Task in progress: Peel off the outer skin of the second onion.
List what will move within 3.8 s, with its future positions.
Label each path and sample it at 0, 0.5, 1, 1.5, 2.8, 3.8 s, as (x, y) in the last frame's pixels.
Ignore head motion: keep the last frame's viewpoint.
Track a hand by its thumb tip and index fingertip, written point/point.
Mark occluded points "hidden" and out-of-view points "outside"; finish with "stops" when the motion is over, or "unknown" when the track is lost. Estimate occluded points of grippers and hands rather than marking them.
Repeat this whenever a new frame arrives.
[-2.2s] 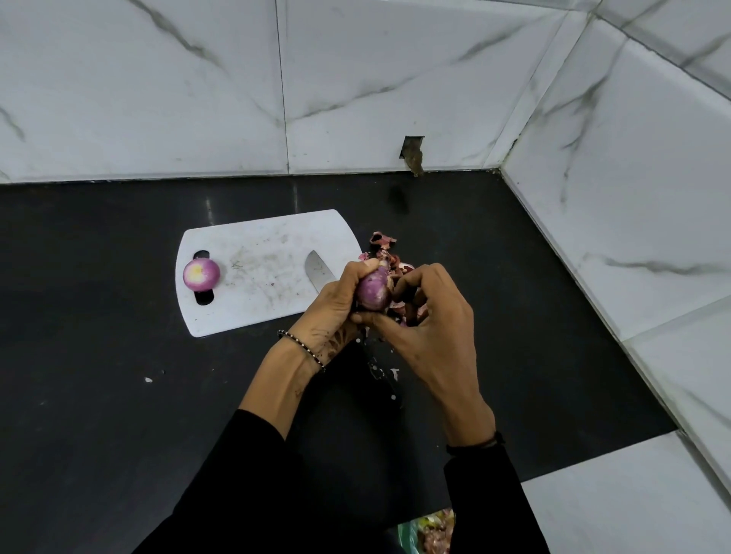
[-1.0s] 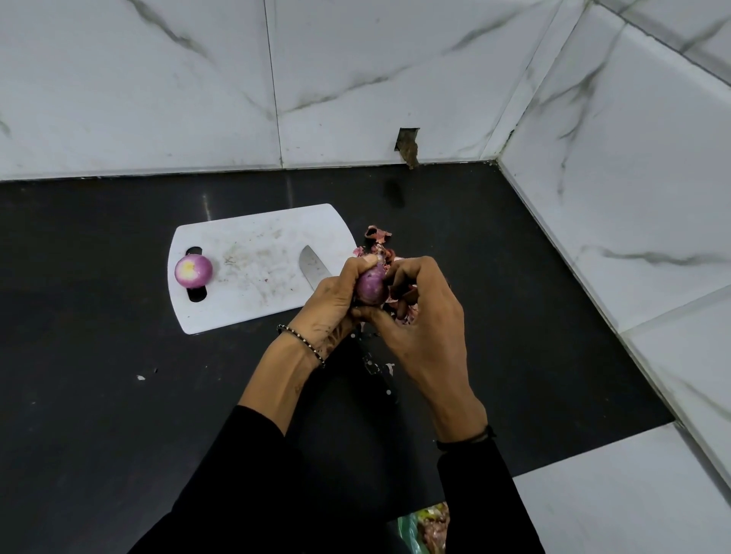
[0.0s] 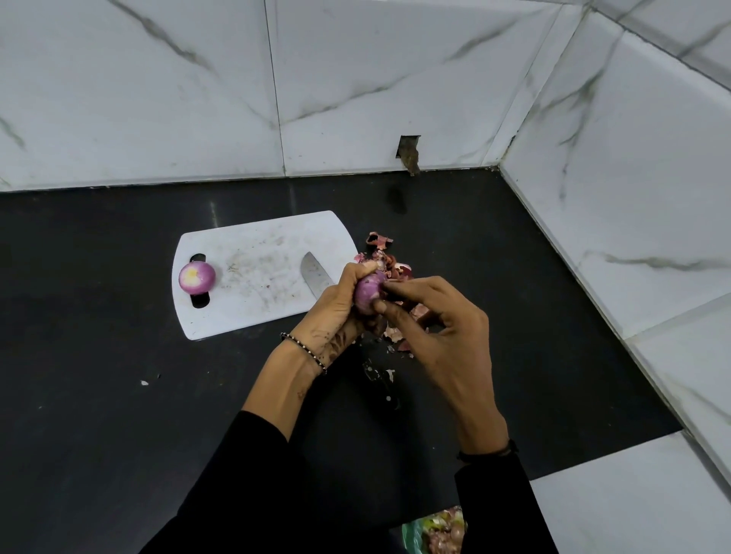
partly peeled red onion: (370, 292) (376, 302) (381, 300) (373, 291) (375, 278) (389, 282)
left hand: (376, 261)/(392, 284) (385, 276)/(390, 301) (392, 277)/(390, 306) (379, 263)/(401, 296) (372, 251)/(390, 281) (392, 257)/(409, 262)
right hand: (382, 305)/(389, 280) (394, 311)/(392, 296) (379, 315)/(397, 308) (398, 316)/(408, 305) (403, 318)/(412, 312) (383, 309)/(403, 282)

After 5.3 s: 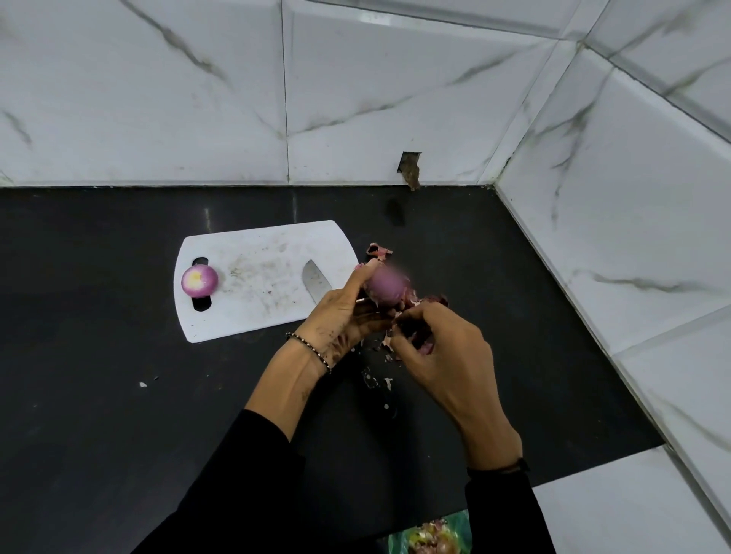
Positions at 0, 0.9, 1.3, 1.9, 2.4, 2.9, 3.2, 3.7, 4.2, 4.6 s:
partly peeled red onion: (385, 286) (376, 294) (369, 295) (381, 299) (399, 299) stops
left hand: (381, 263)/(393, 287) (375, 276)/(384, 284) (372, 268)/(386, 294) (385, 253)/(407, 284) (415, 256)/(416, 286) (404, 249)/(422, 300) (415, 272)/(422, 288) (413, 273)/(425, 279) (404, 273)/(432, 277) (407, 268)/(426, 265)
right hand: (391, 332)/(396, 323) (424, 321)/(419, 310) (422, 302)/(416, 301) (389, 324)/(403, 292) (397, 328)/(419, 300) (393, 330)/(422, 306) (393, 328)/(427, 308) (383, 327)/(418, 305) (382, 326)/(423, 297) (382, 324)/(421, 296)

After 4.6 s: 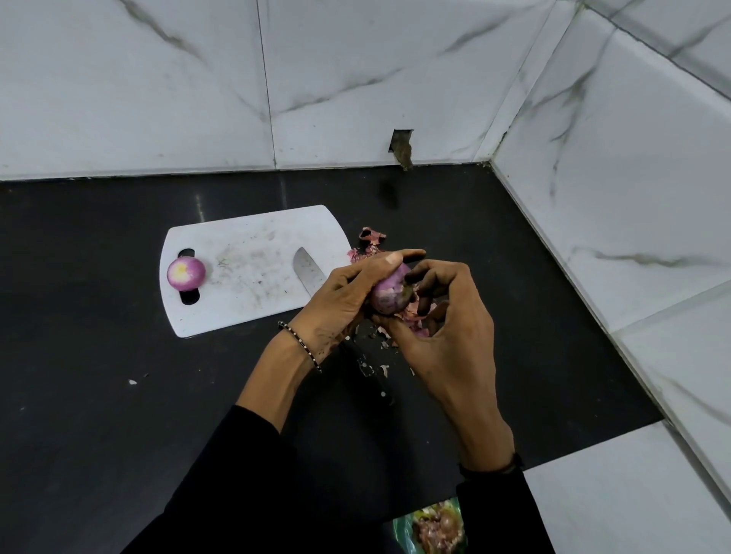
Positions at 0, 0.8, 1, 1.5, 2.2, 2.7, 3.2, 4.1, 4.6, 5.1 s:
partly peeled red onion: (389, 289) (400, 293) (401, 295) (399, 290) (396, 289) (391, 296) (372, 286) (387, 290) (397, 278) (398, 283)
left hand: (398, 252)/(419, 249) (412, 259)/(423, 262) (411, 266)/(423, 267) (400, 259)/(417, 266) (400, 256)/(406, 280) (383, 268)/(400, 293) (364, 266)/(382, 286) (396, 263)/(396, 274) (396, 260)/(403, 257) (402, 266)/(405, 254)
right hand: (374, 313)/(414, 282) (391, 315)/(421, 298) (395, 312)/(422, 303) (397, 311)/(419, 280) (413, 311)/(408, 301) (417, 326)/(410, 321) (425, 333)/(419, 327) (433, 317)/(436, 320) (409, 308)/(423, 291) (392, 310)/(413, 287)

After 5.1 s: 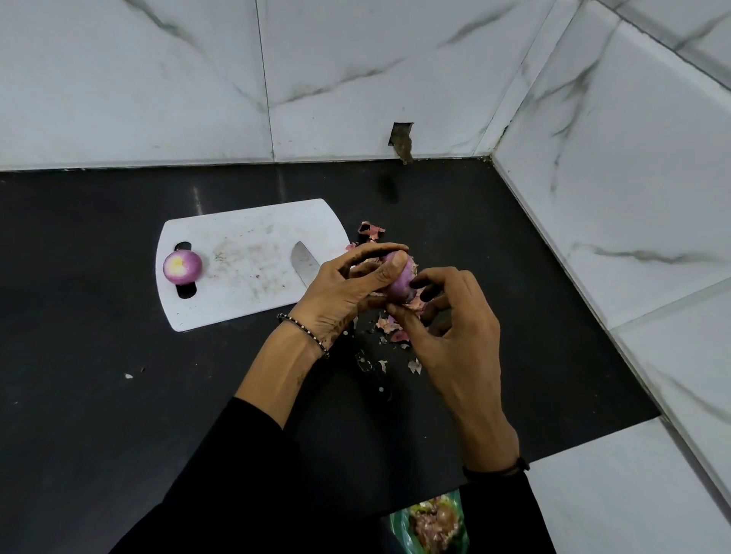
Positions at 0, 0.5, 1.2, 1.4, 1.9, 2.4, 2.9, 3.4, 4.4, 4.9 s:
partly peeled red onion: (396, 278) (397, 280) (383, 280) (378, 280) (368, 281) (370, 282) (369, 284) (372, 288) (385, 282) (399, 291)
left hand: (401, 261)/(404, 249) (400, 263)/(402, 254) (392, 249)/(386, 271) (382, 245)/(379, 275) (374, 248)/(371, 273) (377, 248)/(373, 271) (377, 250)/(372, 275) (380, 255)/(376, 279) (395, 245)/(395, 275) (411, 256)/(411, 273)
right hand: (391, 305)/(412, 282) (390, 308)/(418, 297) (399, 309)/(398, 297) (395, 314)/(394, 303) (428, 308)/(419, 294) (429, 328)/(430, 299) (430, 322)/(431, 305) (431, 319)/(432, 301) (420, 301)/(431, 284) (384, 312)/(410, 285)

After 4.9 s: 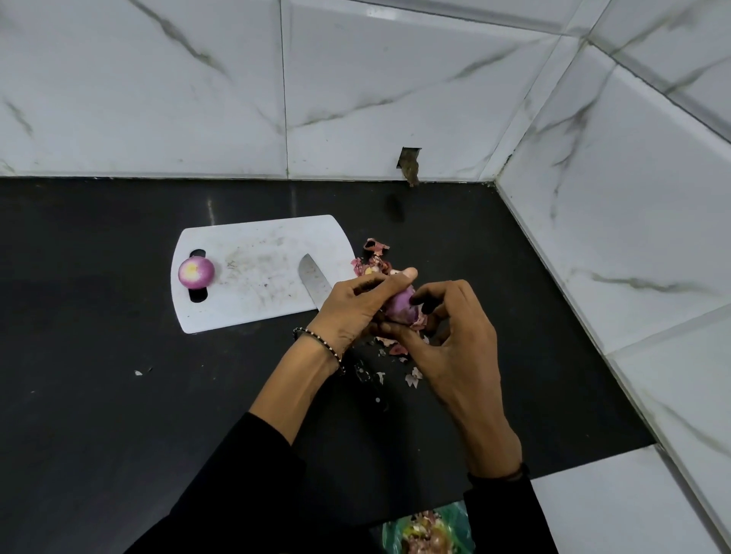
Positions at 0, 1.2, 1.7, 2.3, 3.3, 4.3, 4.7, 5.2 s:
partly peeled red onion: (399, 304) (397, 302) (385, 295) (385, 301) (403, 300) (418, 314) (407, 312) (396, 309)
left hand: (411, 272)/(411, 289) (408, 268)/(407, 285) (385, 263)/(387, 301) (389, 275)/(387, 302) (391, 280)/(418, 302) (429, 312)/(425, 317) (420, 305)/(416, 323) (381, 279)/(412, 307)
right hand: (384, 323)/(409, 299) (384, 320)/(414, 301) (396, 330)/(396, 319) (425, 339)/(427, 322) (391, 330)/(424, 298) (429, 281)/(412, 264) unknown

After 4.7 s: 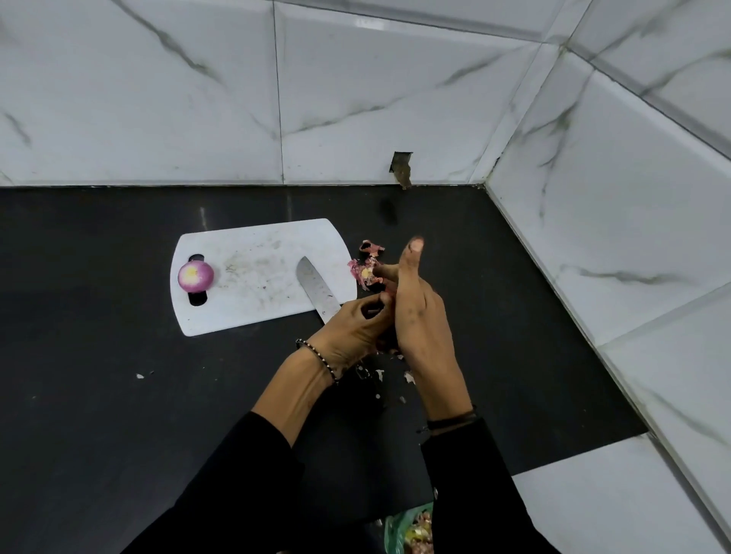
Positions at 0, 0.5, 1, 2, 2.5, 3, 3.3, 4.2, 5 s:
partly peeled red onion: (404, 306) (393, 304) (391, 311) (385, 304) (380, 303) (385, 300) (385, 298) (390, 298) (399, 299)
left hand: (416, 299)/(413, 317) (379, 274)/(408, 303) (398, 284)/(402, 313) (382, 261)/(402, 296) (392, 261)/(399, 294) (391, 260)/(410, 297) (392, 264)/(403, 306) (398, 269)/(410, 300) (409, 273)/(417, 306)

